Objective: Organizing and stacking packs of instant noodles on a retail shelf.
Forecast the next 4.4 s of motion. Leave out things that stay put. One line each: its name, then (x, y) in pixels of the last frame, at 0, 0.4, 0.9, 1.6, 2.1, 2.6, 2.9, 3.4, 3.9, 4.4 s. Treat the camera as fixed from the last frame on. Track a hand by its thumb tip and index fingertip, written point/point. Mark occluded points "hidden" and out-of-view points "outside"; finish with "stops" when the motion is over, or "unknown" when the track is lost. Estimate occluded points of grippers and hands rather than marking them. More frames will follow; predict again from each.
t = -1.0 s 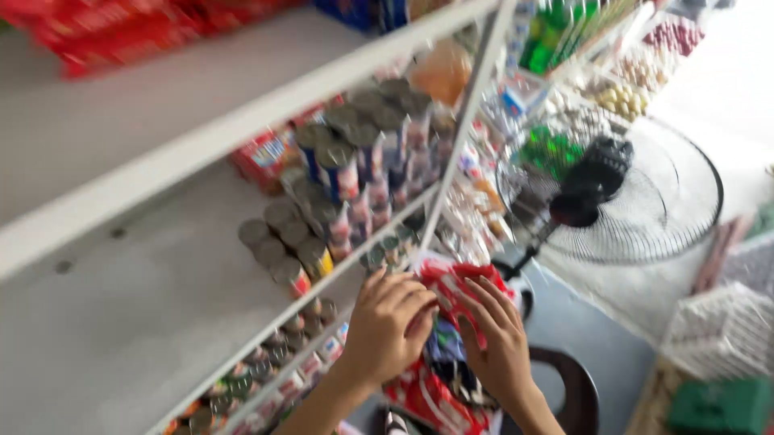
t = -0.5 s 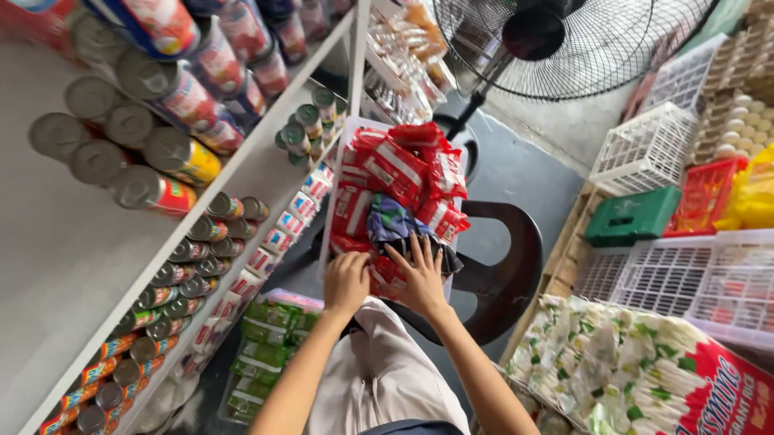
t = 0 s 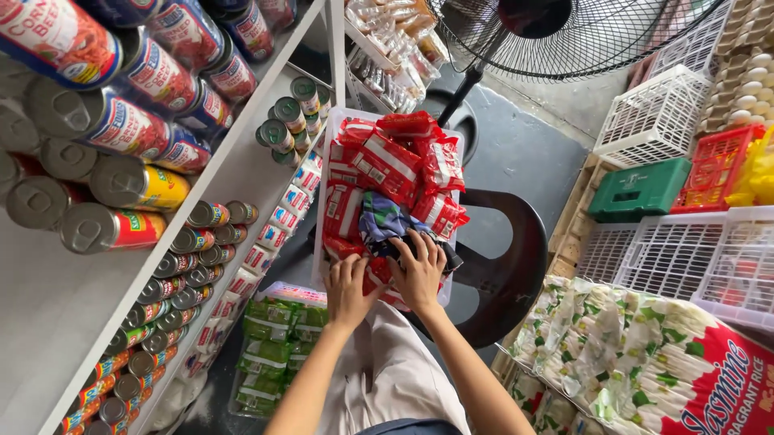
blue patterned cloth: (389, 224) (386, 231) (381, 250) (363, 251) (398, 242) (419, 249) (410, 274) (364, 255) (367, 234) (404, 227)
red instant noodle pack: (382, 277) (394, 288) (391, 298) (385, 324) (377, 324) (393, 336) (372, 305) (357, 291) (345, 278) (345, 267)
left hand: (384, 284)/(366, 256) (391, 295)/(384, 281) (360, 309)/(360, 288) (360, 320)/(388, 315) (345, 299)/(330, 298) (419, 395)/(389, 294) (370, 319)/(367, 263) (317, 293)/(349, 269) (318, 297)/(347, 273) (272, 294)/(319, 258)
right hand: (391, 260)/(394, 238) (408, 232)/(409, 221) (336, 374)/(335, 312) (431, 258)/(410, 244) (422, 302)/(422, 269) (419, 304)/(436, 275) (444, 300)/(456, 270) (331, 372)/(317, 330) (371, 299)/(385, 247) (407, 260)/(414, 228)

